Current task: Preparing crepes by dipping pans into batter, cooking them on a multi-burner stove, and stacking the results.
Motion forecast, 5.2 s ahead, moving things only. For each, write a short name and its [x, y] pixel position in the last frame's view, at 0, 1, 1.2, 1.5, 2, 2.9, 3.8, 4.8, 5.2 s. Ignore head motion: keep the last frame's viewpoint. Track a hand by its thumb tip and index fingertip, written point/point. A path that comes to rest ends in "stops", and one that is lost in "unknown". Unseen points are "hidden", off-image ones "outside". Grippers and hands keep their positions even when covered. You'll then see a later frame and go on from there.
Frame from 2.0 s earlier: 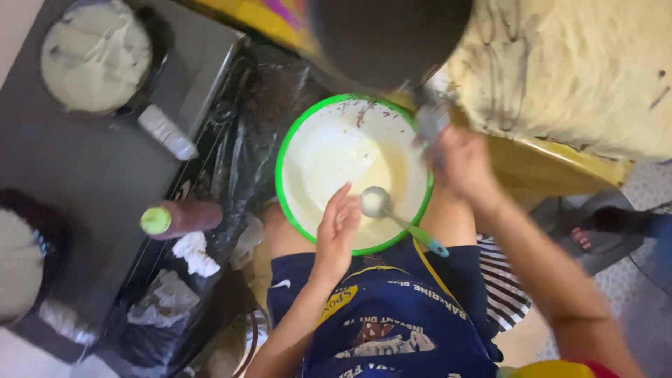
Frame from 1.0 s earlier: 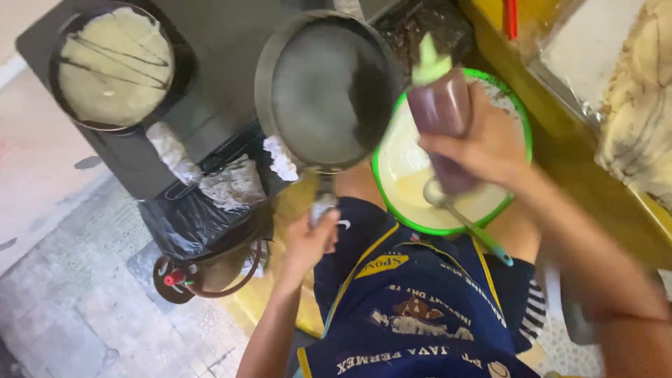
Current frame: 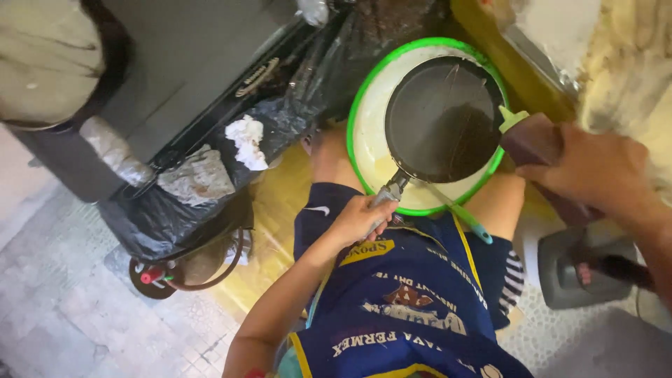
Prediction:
black crepe pan with wrapped handle: [444, 120] [357, 69] [407, 87] [422, 95] [424, 87] [418, 68] [485, 113] [459, 113] [470, 135]
chocolate squeeze bottle with green cap: [546, 160] [273, 89] stops
metal ladle with green handle: [454, 207] [434, 181] [461, 184] [492, 168] [476, 176] [544, 100] [536, 119] [494, 174] [456, 195]
left hand: [392, 203]/[387, 219] [341, 197]/[333, 206] [368, 196]/[361, 203] [375, 193]/[364, 204] [365, 171]/[349, 186] [371, 136]/[368, 158] [422, 150]/[412, 176] [382, 175]/[356, 175] [387, 181]/[361, 183]
right hand: [517, 175]/[566, 154] [449, 197]/[455, 197] [493, 187]/[499, 195] [507, 192]/[504, 191] [512, 215]/[510, 202] [580, 173]/[588, 134] [563, 189]/[581, 156] [514, 220]/[526, 210] [479, 206]/[483, 205]

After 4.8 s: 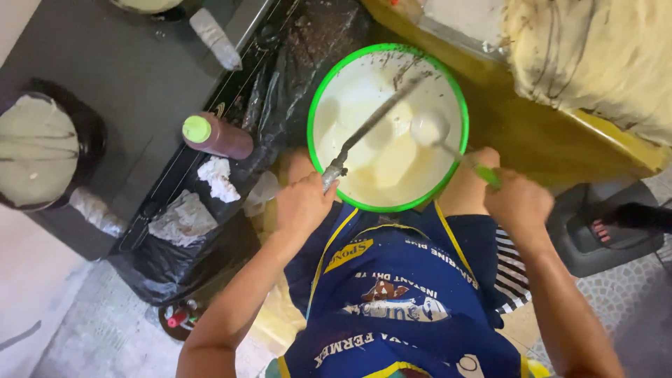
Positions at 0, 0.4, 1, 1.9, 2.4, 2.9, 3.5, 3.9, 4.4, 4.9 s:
black crepe pan with wrapped handle: [384, 109] [399, 126] [387, 123] [84, 126] [53, 146] [45, 155] [45, 166] [42, 160] stops
black crepe pan with wrapped handle: [34, 150] [34, 150] [34, 150] outside [272, 60] outside outside [224, 79] [110, 200] [307, 116]
chocolate squeeze bottle with green cap: [218, 138] [218, 138] [218, 138] [218, 138] [218, 138] [218, 138] [218, 138] [218, 142] [218, 147] [382, 150]
metal ladle with green handle: [456, 153] [427, 183] stops
left hand: [337, 184]/[315, 190] [340, 188]/[318, 197] [348, 202]/[342, 202] [138, 180]/[166, 186] [96, 210]/[109, 200] [87, 216]/[101, 208] [103, 239]/[89, 237] [346, 210]/[318, 191] [224, 270]/[221, 268] [316, 217]/[315, 228]
right hand: [490, 193]/[501, 180] [452, 188]/[458, 185] [360, 219]/[358, 205] [43, 161]/[52, 175] [374, 149]/[349, 156] [597, 84]/[607, 71] [597, 64]/[620, 32] [359, 150]/[342, 179] [216, 182]/[223, 120] [360, 176]/[372, 121]

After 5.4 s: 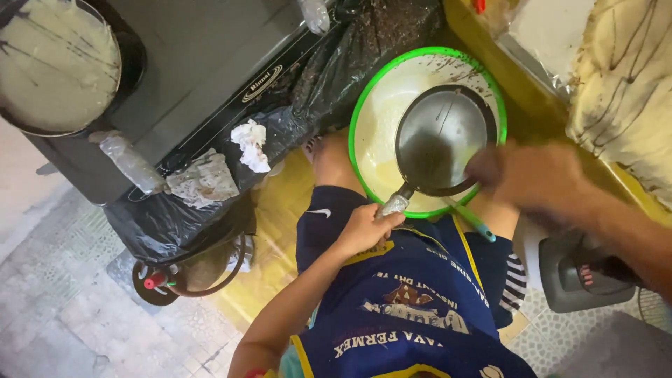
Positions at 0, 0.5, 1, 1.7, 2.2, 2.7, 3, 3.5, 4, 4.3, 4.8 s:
black crepe pan with wrapped handle: [445, 141] [364, 75] [143, 49] [404, 114] [399, 104] [432, 110] [408, 89] [423, 60] [464, 134] [472, 136] [432, 102]
chocolate squeeze bottle with green cap: [499, 173] [491, 102] [389, 101] [268, 99] stops
metal ladle with green handle: [464, 213] [464, 213] [464, 213] [469, 187] [470, 187] [503, 155] [519, 120] [518, 133] [513, 142] [518, 136] [490, 175]
left hand: [398, 218]/[391, 225] [343, 200]/[341, 198] [264, 216]/[265, 217] [370, 202]/[358, 220] [354, 180]/[332, 186] [377, 161]/[370, 178] [360, 150]/[359, 166] [389, 172]/[390, 173] [411, 176]/[402, 193] [406, 199]/[396, 206] [373, 173]/[353, 168]
right hand: [485, 198]/[509, 170] [464, 118]/[500, 76] [274, 129]/[282, 97] [483, 207]/[483, 206] [509, 221]/[510, 211] [551, 206]/[554, 175] [563, 177]/[567, 144] [570, 197]/[578, 168] [551, 204]/[564, 176] [549, 199]/[566, 173] [516, 212]/[525, 214]

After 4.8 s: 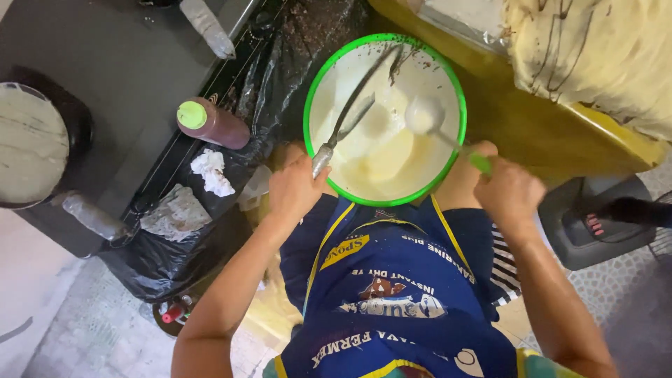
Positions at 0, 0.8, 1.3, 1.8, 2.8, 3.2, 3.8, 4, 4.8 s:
black crepe pan with wrapped handle: [364, 89] [373, 113] [348, 110] [316, 64] [340, 119] [339, 122] [326, 114] [322, 111] [326, 105]
metal ladle with green handle: [452, 143] [420, 186] [421, 186] [421, 186] [415, 179] [402, 185] [414, 191] stops
left hand: [327, 171]/[309, 171] [324, 173]/[306, 178] [341, 185]/[342, 203] [329, 159]/[332, 178] [342, 210]/[337, 211] [341, 212]/[336, 214] [334, 209]/[329, 213] [330, 208]/[325, 213] [333, 203]/[327, 208]
right hand: [485, 173]/[496, 173] [436, 185]/[451, 181] [217, 25]/[231, 29] [202, 43]/[227, 10] [427, 195]/[436, 193] [410, 195]/[415, 188] [457, 141]/[467, 131] [461, 146]/[464, 145] [450, 149]/[459, 150]

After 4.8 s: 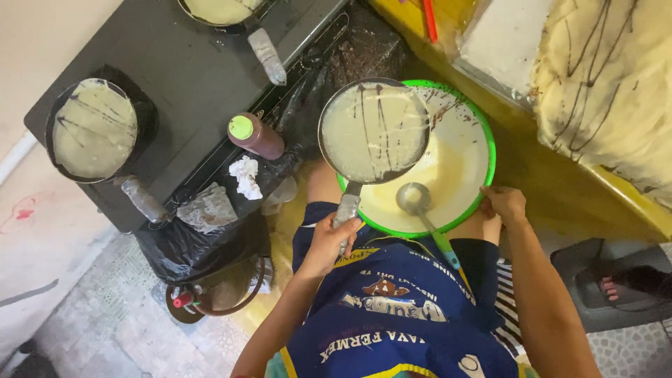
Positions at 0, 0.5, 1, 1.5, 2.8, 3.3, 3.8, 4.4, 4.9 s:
black crepe pan with wrapped handle: [374, 131] [364, 133] [317, 72] [312, 81] outside outside stops
black crepe pan with wrapped handle: [223, 6] [223, 6] [223, 6] [223, 6] [480, 33] [596, 95] [649, 37] [481, 17] [113, 152]
left hand: [360, 221]/[352, 224] [354, 224]/[348, 226] [324, 214]/[317, 216] [317, 218]/[314, 218] [270, 35]/[278, 47] [298, 76]/[330, 97] [381, 179]/[392, 189] [450, 183]/[440, 148] [250, 244]/[244, 248]
right hand: [476, 190]/[485, 193] [467, 188]/[504, 176] [260, 208]/[254, 175] [259, 188]/[247, 173] [500, 162]/[481, 139] [553, 212]/[558, 209] [657, 143]/outside [494, 148]/[488, 148] [280, 174]/[295, 135]

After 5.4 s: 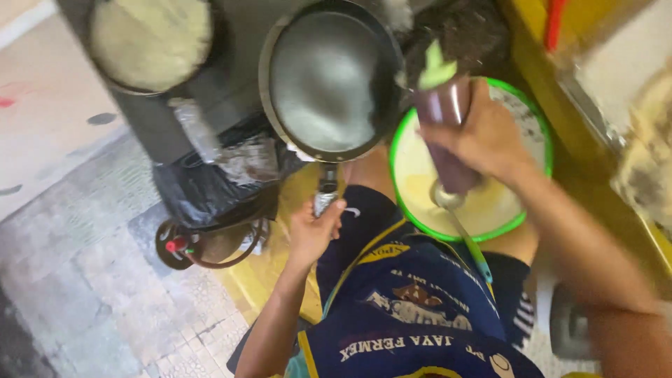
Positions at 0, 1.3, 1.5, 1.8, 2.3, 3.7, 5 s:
black crepe pan with wrapped handle: [332, 81] [293, 26] outside outside [473, 43] [376, 62] [452, 122]
chocolate squeeze bottle with green cap: [446, 126] [438, 100] [339, 84] [345, 86] [354, 89] stops
metal ladle with green handle: [464, 233] [464, 233] [464, 233] [464, 233] [464, 233] [464, 233] [468, 219]
red plastic spatula: [553, 23] [553, 23] [553, 23] [553, 23] [588, 15] [497, 56] hidden
left hand: [340, 207]/[336, 212] [323, 177]/[315, 182] [261, 180]/[264, 176] [312, 181]/[315, 176] [407, 171]/[403, 176] [359, 213]/[354, 212] [391, 192]/[375, 209]
right hand: [424, 137]/[460, 100] [410, 123]/[433, 90] [322, 118]/[345, 72] [466, 66]/[463, 47] [583, 38]/[597, 6] [495, 103]/[509, 73] [494, 250]/[497, 240]

